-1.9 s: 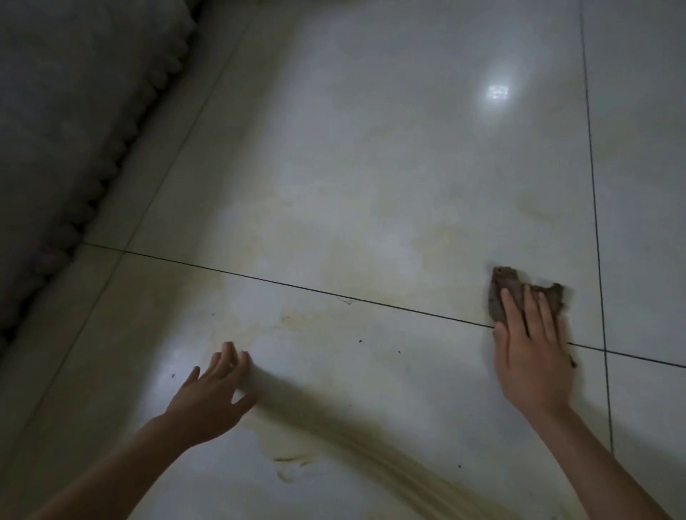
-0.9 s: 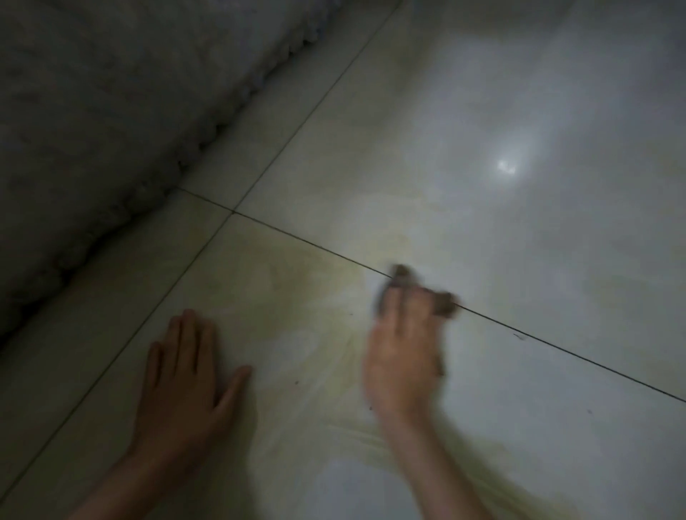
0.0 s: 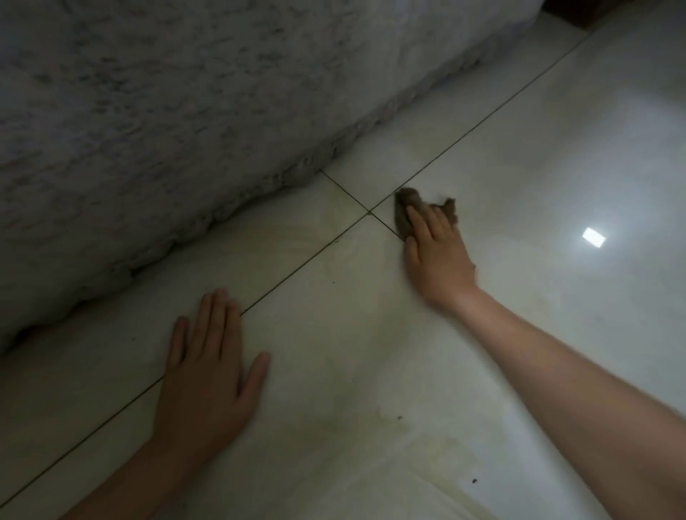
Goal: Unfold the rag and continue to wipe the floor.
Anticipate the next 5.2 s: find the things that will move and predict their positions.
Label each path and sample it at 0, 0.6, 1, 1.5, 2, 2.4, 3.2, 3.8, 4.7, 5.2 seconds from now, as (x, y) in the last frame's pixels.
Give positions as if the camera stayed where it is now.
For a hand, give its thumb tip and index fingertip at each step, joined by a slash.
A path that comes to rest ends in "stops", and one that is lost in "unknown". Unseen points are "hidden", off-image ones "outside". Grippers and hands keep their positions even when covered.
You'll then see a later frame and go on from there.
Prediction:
brown cleaning rag: (426, 220) (340, 224) (363, 189) (335, 180) (241, 225) (100, 334) (118, 307) (155, 361) (380, 413) outside
left hand: (262, 351)/(231, 306) (232, 354)/(224, 307) (163, 356)/(130, 325) (147, 360)/(120, 328) (133, 361)/(106, 322) (2, 440)/outside outside outside (183, 423)/(190, 363) outside
right hand: (415, 231)/(420, 199) (316, 244)/(320, 208) (343, 199)/(350, 169) (322, 190)/(318, 170) (242, 245)/(223, 222) (36, 380)/(52, 349) (121, 339)/(90, 312) (169, 398)/(138, 374) (389, 400)/(370, 363) outside

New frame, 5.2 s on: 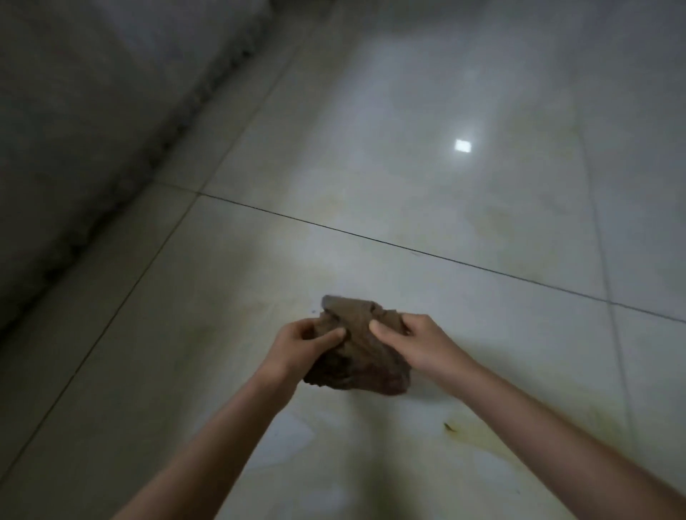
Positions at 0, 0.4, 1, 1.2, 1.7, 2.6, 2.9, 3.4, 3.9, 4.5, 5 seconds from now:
brown cleaning rag: (359, 346) (431, 381) (485, 365) (600, 403) (423, 363) (441, 296) (261, 344) (206, 368) (217, 278) (176, 269) (250, 233)
left hand: (345, 331)/(343, 331) (352, 360)/(362, 333) (317, 367)/(323, 338) (337, 357)/(328, 319) unknown
right hand: (369, 323)/(369, 334) (508, 387)/(520, 365) (496, 372)/(491, 346) (598, 403)/(615, 397) (421, 380)/(417, 344) (423, 297)/(445, 280) (263, 360)/(245, 329) (197, 392)/(190, 354) (207, 291)/(206, 258) (168, 279)/(164, 253) (245, 241)/(248, 218)

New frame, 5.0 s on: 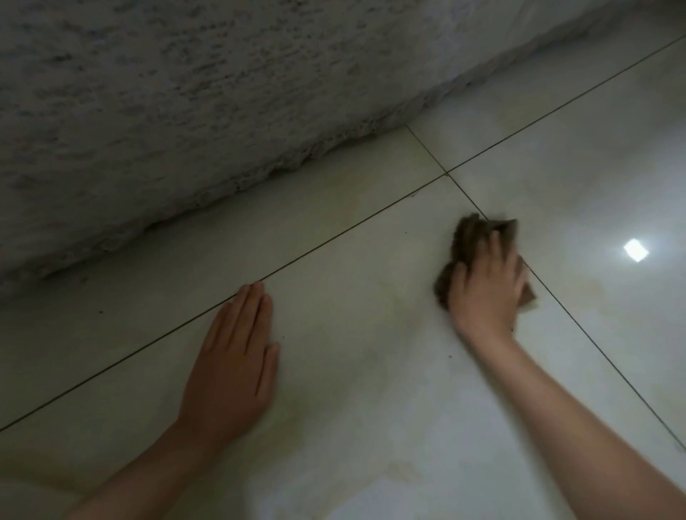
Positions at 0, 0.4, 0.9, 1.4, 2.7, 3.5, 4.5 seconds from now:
brown cleaning rag: (483, 263) (475, 313) (509, 305) (506, 236) (390, 214) (98, 330) (80, 291)
left hand: (273, 340)/(264, 298) (273, 340)/(261, 299) (274, 339)/(262, 295) (272, 339)/(261, 297) (274, 337)/(265, 295) outside outside
right hand: (467, 265)/(484, 239) (474, 319)/(459, 297) (504, 323)/(507, 294) (500, 251)/(507, 212) (377, 224)/(385, 183) (75, 356)/(83, 309) (43, 307)/(57, 285)

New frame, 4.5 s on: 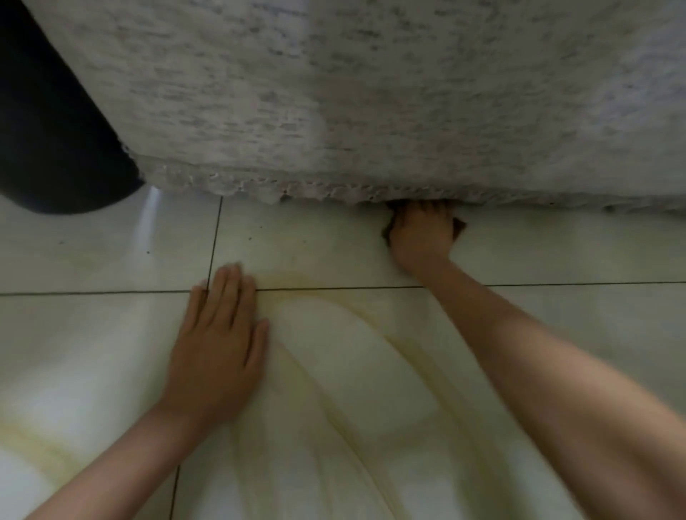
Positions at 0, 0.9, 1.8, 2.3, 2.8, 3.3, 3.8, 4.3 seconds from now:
brown cleaning rag: (422, 223) (375, 275) (365, 285) (303, 250) (305, 230) (318, 245) (552, 282) (600, 328)
left hand: (266, 320)/(245, 275) (236, 332)/(205, 287) (237, 332)/(207, 287) (237, 331)/(207, 286) (235, 332)/(195, 283) (234, 332)/(205, 283) (235, 334)/(204, 287) (238, 335)/(211, 288)
right hand: (400, 221)/(402, 211) (390, 290)/(366, 260) (379, 302)/(354, 275) (300, 278)/(295, 232) (286, 237)/(281, 211) (318, 272)/(306, 228) (543, 290)/(545, 260) (590, 333)/(580, 304)

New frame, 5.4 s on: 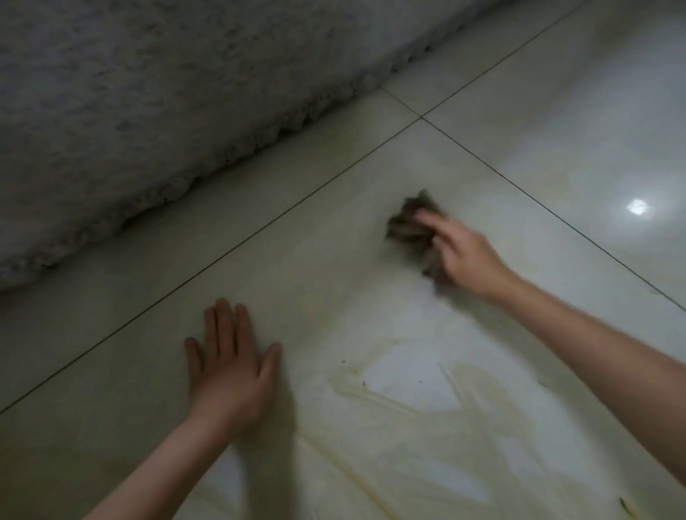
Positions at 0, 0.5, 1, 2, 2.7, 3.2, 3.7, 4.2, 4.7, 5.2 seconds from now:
brown cleaning rag: (419, 236) (367, 350) (349, 425) (490, 426) (585, 512) (476, 496) (637, 507) outside outside (497, 468)
left hand: (272, 339)/(232, 302) (283, 338)/(238, 303) (270, 341)/(234, 302) (366, 427)/(370, 390) outside (388, 458)/(393, 412) (440, 474)/(389, 363) (539, 499)/(512, 462) outside outside
right hand: (441, 236)/(418, 213) (365, 365)/(355, 345) (364, 442)/(327, 405) (515, 393)/(460, 372) (676, 428)/(507, 424) (558, 474)/(531, 476) outside/(620, 419) outside/(679, 395) outside outside

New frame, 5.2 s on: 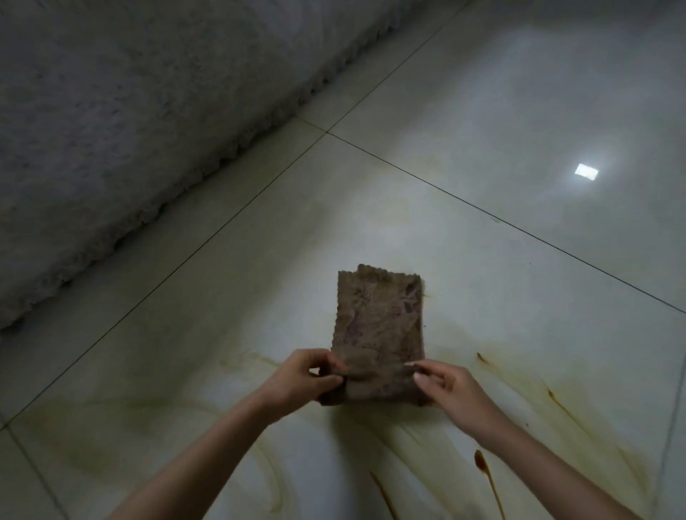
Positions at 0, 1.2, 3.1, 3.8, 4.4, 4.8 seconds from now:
brown cleaning rag: (376, 337) (404, 261) (398, 282) (367, 346) (424, 359) (435, 348)
left hand: (336, 377)/(340, 377) (295, 300)/(268, 270) (289, 289)/(254, 266) (287, 297)/(262, 268) (363, 348)/(376, 314) (365, 337)/(379, 315)
right hand: (411, 373)/(398, 363) (416, 245)/(397, 249) (398, 301)/(387, 286) (385, 363)/(367, 338) (421, 387)/(417, 363) (415, 367)/(427, 339)

